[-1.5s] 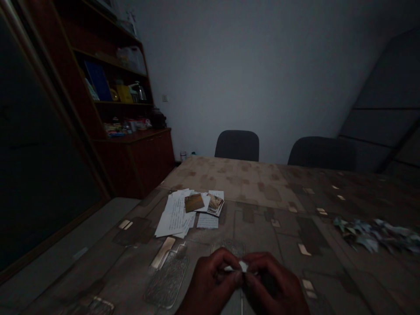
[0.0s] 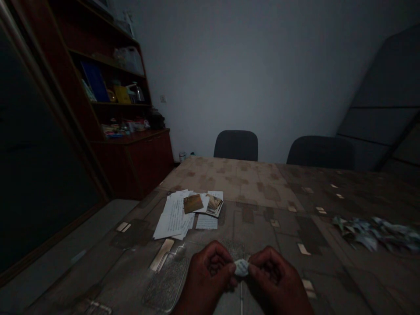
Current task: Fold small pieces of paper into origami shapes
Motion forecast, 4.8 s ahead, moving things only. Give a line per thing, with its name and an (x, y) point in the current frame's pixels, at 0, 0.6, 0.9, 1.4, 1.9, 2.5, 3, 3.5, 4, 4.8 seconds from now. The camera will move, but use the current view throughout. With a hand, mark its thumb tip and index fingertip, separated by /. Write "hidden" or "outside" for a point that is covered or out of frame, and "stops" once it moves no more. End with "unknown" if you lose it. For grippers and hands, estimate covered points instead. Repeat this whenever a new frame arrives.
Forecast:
small pale green folded paper: (241, 267) (243, 262) (243, 261) (243, 260) (243, 257) (243, 270) (241, 264) (242, 263) (249, 280) (246, 276)
left hand: (236, 264)/(230, 266) (237, 271)/(240, 265) (235, 268)/(238, 271) (234, 262)/(235, 271) (234, 265)/(234, 249) (241, 270)/(237, 279) (238, 263)/(232, 273) (241, 271)/(237, 264) (246, 289)/(249, 285) (245, 282)/(246, 287)
right hand: (247, 263)/(254, 272) (253, 259)/(258, 268) (253, 259)/(259, 268) (252, 259)/(257, 268) (256, 259)/(260, 266) (248, 269)/(252, 274) (255, 260)/(250, 263) (262, 261)/(259, 258) (262, 279)/(259, 289) (258, 279)/(253, 287)

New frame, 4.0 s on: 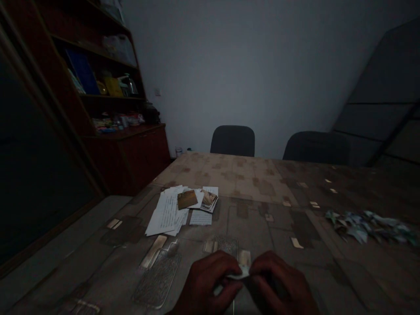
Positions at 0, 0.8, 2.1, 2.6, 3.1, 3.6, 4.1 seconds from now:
small pale green folded paper: (241, 274) (239, 270) (241, 275) (238, 272) (236, 273) (237, 280) (237, 286)
left hand: (238, 283)/(241, 280) (237, 277)/(239, 281) (236, 280)/(235, 275) (235, 274)/(232, 267) (236, 275)/(235, 258) (233, 280)/(239, 256) (233, 281)/(240, 256)
right hand: (254, 274)/(251, 283) (250, 273)/(245, 282) (246, 269)/(246, 276) (245, 270)/(247, 280) (249, 276)/(243, 277) (246, 279)/(242, 286) (247, 276)/(245, 284)

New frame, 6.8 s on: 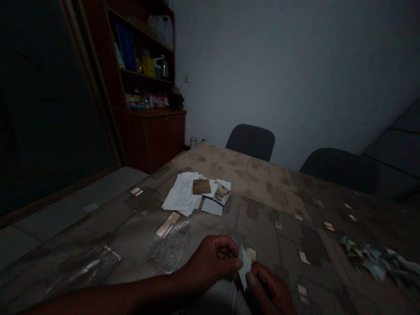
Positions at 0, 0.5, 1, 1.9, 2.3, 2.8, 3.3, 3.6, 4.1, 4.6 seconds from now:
left hand: (245, 265)/(237, 260) (243, 252)/(242, 254) (248, 282)/(243, 264) (242, 276)/(243, 263) (245, 276)/(245, 267) (239, 271)/(242, 259) (238, 271)/(243, 265) (237, 270)/(241, 269) (237, 269)/(241, 266) (242, 274)/(243, 276)
right hand: (247, 272)/(248, 292) (250, 269)/(248, 288) (254, 268)/(247, 289) (246, 273)/(245, 283) (245, 275)/(245, 289) (245, 275)/(243, 283) (247, 275)/(247, 286) (249, 277)/(247, 286) (246, 273)/(249, 287) (247, 277)/(250, 283)

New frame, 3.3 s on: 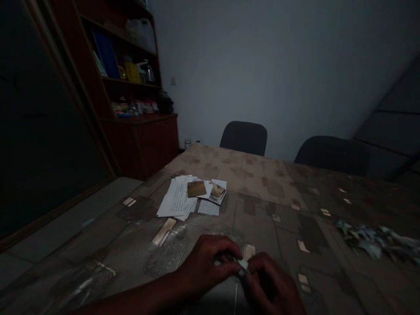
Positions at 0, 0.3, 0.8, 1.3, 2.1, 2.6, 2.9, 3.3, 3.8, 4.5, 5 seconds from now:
small pale green folded paper: (242, 266) (243, 268) (243, 269) (240, 270) (243, 260) (239, 253) (241, 254) (243, 265) (243, 266) (242, 268) (243, 264)
left hand: (238, 269)/(242, 262) (237, 268)/(241, 267) (236, 267)/(240, 264) (242, 272)/(243, 274) (239, 256)/(238, 266) (239, 246)/(231, 258) (240, 251)/(235, 260) (242, 268)/(245, 270) (237, 268)/(246, 264) (241, 270)/(245, 268) (237, 266)/(244, 277)
right hand: (247, 272)/(248, 283) (249, 274)/(248, 283) (246, 270)/(250, 283) (247, 274)/(251, 280) (253, 258)/(250, 266) (254, 253)/(252, 262) (251, 259)/(250, 260) (254, 265)/(252, 271) (251, 264)/(250, 277) (252, 268)/(250, 277) (252, 267)/(249, 268)

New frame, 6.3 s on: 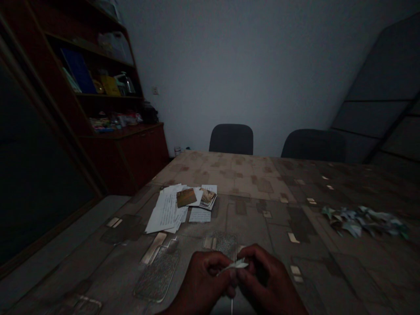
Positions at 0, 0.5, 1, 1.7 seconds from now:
small pale green folded paper: (239, 264) (237, 267) (225, 248) (233, 264)
left hand: (238, 270)/(237, 279) (241, 268)/(237, 279) (232, 251)/(224, 261) (231, 249)/(228, 267)
right hand: (242, 270)/(238, 263) (242, 268)/(239, 273) (247, 257)/(251, 274) (238, 264)/(245, 280)

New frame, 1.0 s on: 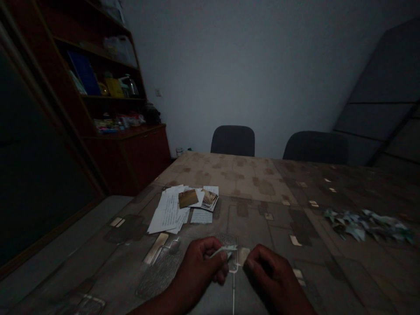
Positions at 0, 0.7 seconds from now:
small pale green folded paper: (226, 249) (235, 265)
right hand: (249, 258)/(253, 276) (240, 265)/(247, 282)

